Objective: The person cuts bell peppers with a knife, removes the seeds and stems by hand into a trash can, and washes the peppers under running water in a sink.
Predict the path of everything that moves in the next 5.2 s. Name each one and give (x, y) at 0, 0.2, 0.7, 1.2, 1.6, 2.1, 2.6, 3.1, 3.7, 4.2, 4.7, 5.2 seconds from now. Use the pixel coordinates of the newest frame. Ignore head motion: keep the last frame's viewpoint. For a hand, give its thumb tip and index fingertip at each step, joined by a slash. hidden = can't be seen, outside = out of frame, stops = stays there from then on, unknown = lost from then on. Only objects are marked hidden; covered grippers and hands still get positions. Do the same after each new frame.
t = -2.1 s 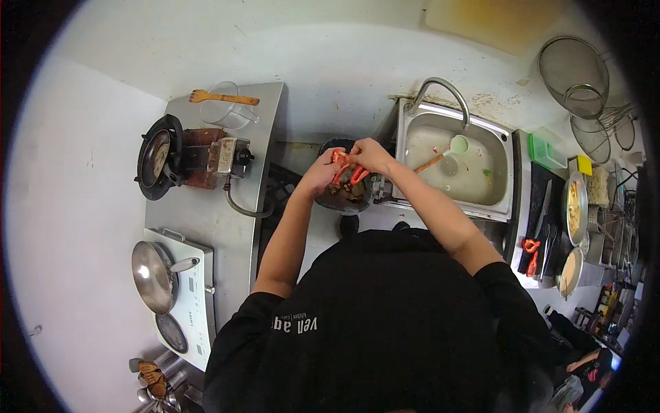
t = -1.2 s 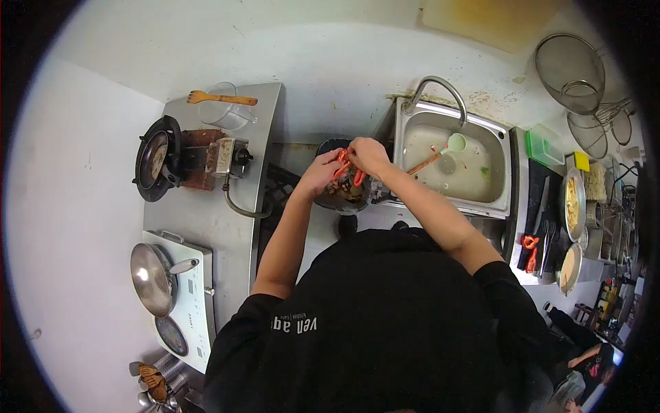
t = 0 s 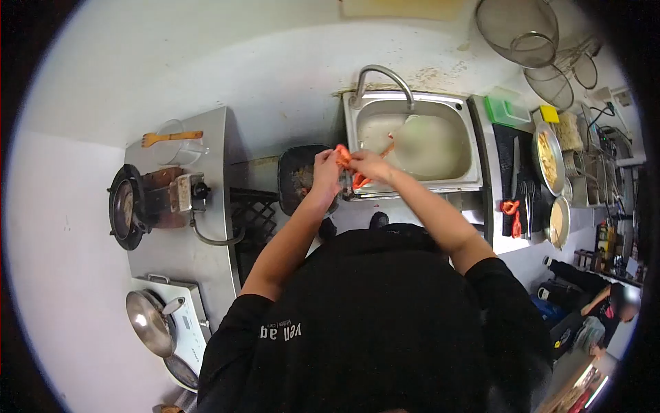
red bell pepper pieces: (346, 161) (413, 136) (428, 165) (431, 166) (433, 170) (409, 168) (430, 165) (401, 158) (388, 157) (387, 158) (392, 158) (396, 160)
left hand: (330, 152)/(331, 152) (352, 141)/(354, 141) (381, 161)/(379, 160) (419, 156)/(427, 146) (420, 158)/(425, 154) (391, 145)/(390, 142) (312, 172)/(305, 170) (375, 156)/(368, 150) (385, 146)/(386, 146) (380, 143)/(385, 141) (385, 141)/(384, 139) (342, 142)/(341, 156)
right hand: (346, 162)/(349, 169) (412, 133)/(413, 141) (438, 162)/(436, 163) (428, 155)/(427, 162) (428, 162)/(429, 169) (412, 163)/(409, 163) (430, 155)/(429, 155) (408, 154)/(409, 147) (395, 156)/(399, 151) (396, 154)/(397, 149) (399, 152)/(398, 151) (431, 146)/(431, 148)

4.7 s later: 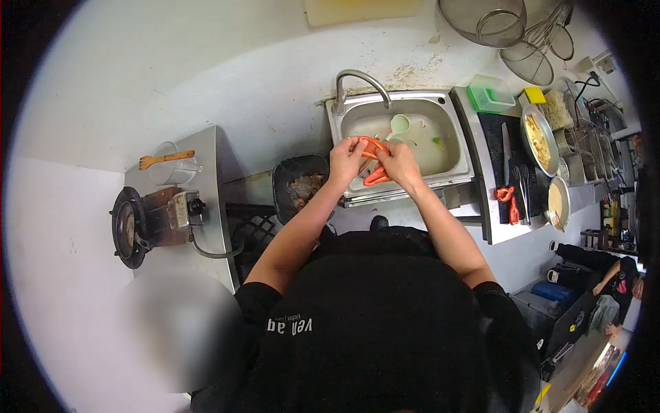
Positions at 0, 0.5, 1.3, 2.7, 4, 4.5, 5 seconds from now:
red bell pepper pieces: (373, 157) (377, 158) (384, 161) (393, 138) (396, 113) (442, 118) (457, 151)
left hand: (364, 141)/(364, 140) (323, 147)/(325, 161) (370, 150)/(369, 152) (366, 104)/(359, 101) (370, 100)/(370, 99) (358, 100)/(353, 98) (458, 139)/(461, 150)
right hand: (379, 151)/(379, 150) (414, 142)/(415, 144) (390, 156)/(387, 154) (395, 136)/(389, 130) (398, 114)/(388, 112) (440, 125)/(434, 121) (459, 151)/(467, 140)

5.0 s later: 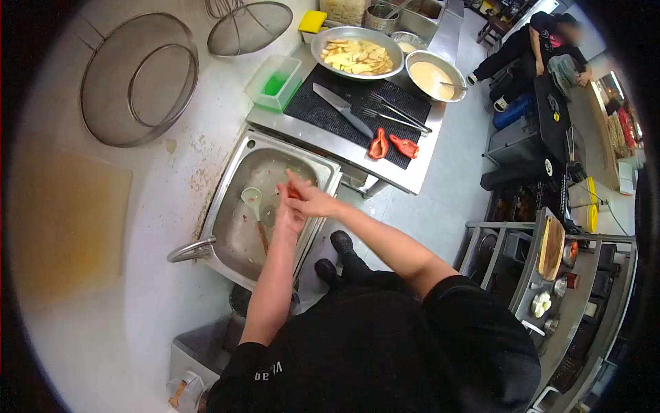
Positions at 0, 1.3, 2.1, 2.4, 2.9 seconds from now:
red bell pepper pieces: (293, 192) (331, 152) (393, 194) (457, 229) (535, 256)
gray-handled kitchen knife: (343, 108) (343, 108) hidden hidden (539, 301)
left hand: (282, 183)/(299, 177) (335, 142)/(341, 143) (400, 187)/(402, 190) (465, 228)/(462, 229) (538, 261)/(536, 255)
right hand: (291, 200)/(288, 174) (349, 132)/(347, 137) (459, 112)/(459, 108) (566, 186)/(566, 183) (536, 310)/(532, 314)

